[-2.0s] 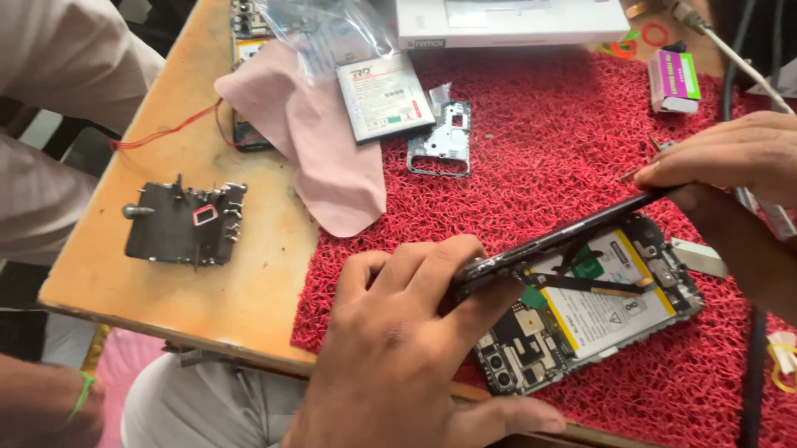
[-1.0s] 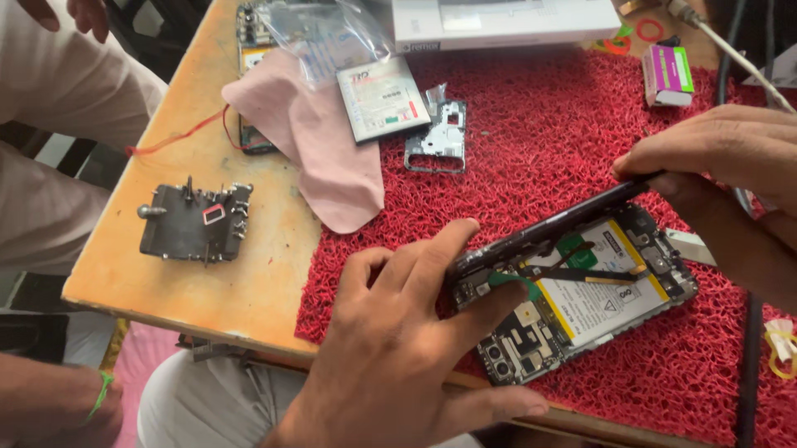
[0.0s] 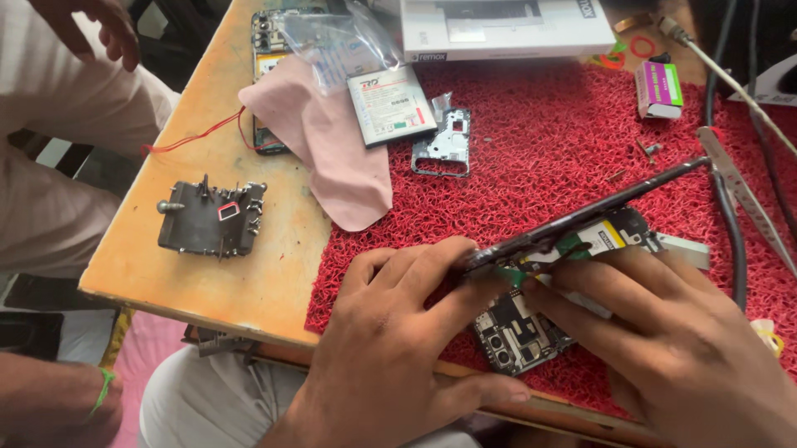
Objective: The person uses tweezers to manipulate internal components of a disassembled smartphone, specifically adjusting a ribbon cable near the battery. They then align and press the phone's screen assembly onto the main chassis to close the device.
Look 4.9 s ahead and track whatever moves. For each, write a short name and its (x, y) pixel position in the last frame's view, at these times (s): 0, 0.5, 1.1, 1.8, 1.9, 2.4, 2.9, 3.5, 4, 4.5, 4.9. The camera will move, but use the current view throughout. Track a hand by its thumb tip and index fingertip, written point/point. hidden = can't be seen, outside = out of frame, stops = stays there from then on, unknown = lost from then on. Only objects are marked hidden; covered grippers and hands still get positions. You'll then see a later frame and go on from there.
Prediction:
black phone back cover: (583, 215) (590, 251) (554, 251) (544, 248) (541, 250) (542, 250) (557, 252) (557, 251) (550, 248) (564, 245) (574, 256)
left hand: (517, 402)/(494, 285) (514, 406)/(480, 299) (517, 415)/(481, 298) (535, 397)/(494, 284) (535, 391)/(495, 284) (530, 362)/(471, 282) (470, 309)/(460, 289) (469, 293)/(455, 288) (475, 291)/(468, 279) (533, 286)/(510, 245) (535, 293)/(510, 248)
right hand: (569, 377)/(534, 291) (571, 381)/(532, 301) (645, 242)/(632, 207) (637, 268)/(583, 235) (630, 273)/(572, 234) (593, 325)/(576, 257) (597, 325)/(575, 284) (584, 317)/(564, 251) (574, 322)/(554, 278) (594, 328)/(581, 292) (643, 339)/(616, 303)

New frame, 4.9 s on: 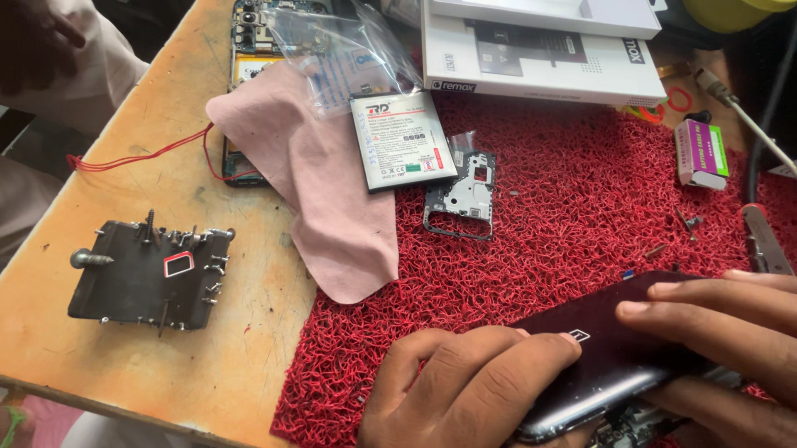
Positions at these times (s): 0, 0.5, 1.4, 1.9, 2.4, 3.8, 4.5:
black phone back cover: (616, 345) (615, 351) (620, 354) (622, 355) (642, 350) (628, 343) (630, 338)
left hand: (592, 415)/(564, 351) (585, 418)/(572, 363) (566, 412)/(559, 352) (567, 425)/(564, 378) (573, 419)/(561, 381) (574, 414)/(575, 366) (608, 416)/(600, 392)
right hand: (675, 439)/(646, 391) (670, 443)/(628, 383) (645, 438)/(628, 427) (642, 445)/(631, 396) (764, 382)/(733, 331) (711, 379)/(695, 307) (661, 386)/(694, 360)

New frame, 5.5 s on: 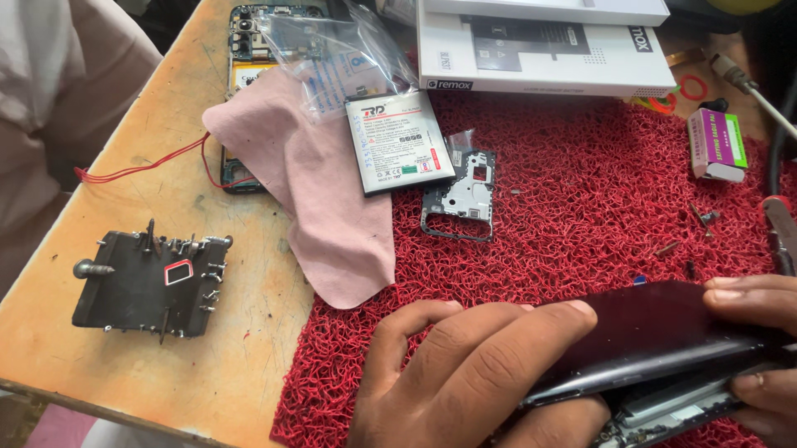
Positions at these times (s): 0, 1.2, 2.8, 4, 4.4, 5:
black phone back cover: (648, 336) (622, 344) (595, 334) (602, 353) (627, 349) (622, 349)
left hand: (590, 433)/(586, 413) (581, 393)/(571, 376) (538, 387)/(530, 362) (560, 386)/(551, 338) (570, 396)/(558, 344) (586, 416)/(578, 349)
right hand: (689, 395)/(730, 367) (679, 446)/(636, 412) unknown

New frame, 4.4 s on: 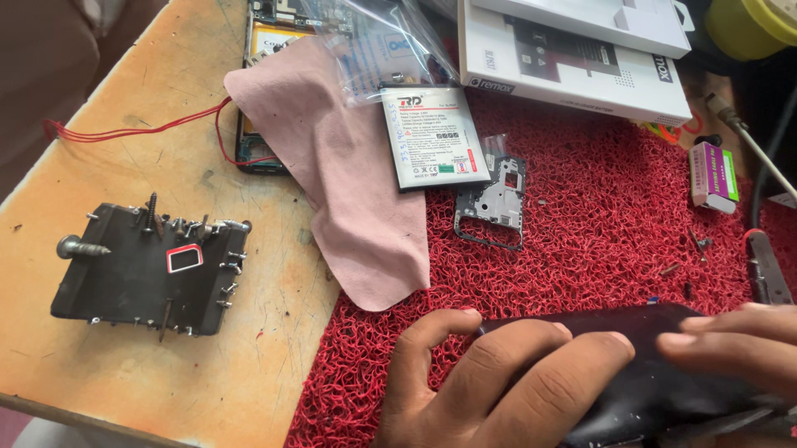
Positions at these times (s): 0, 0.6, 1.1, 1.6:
left hand: (625, 423)/(615, 370) (637, 443)/(635, 375) (629, 439)/(637, 393) (609, 436)/(610, 399)
right hand: (689, 434)/(668, 377) (677, 441)/(638, 348) outside/(647, 417) (651, 434)/(634, 401)

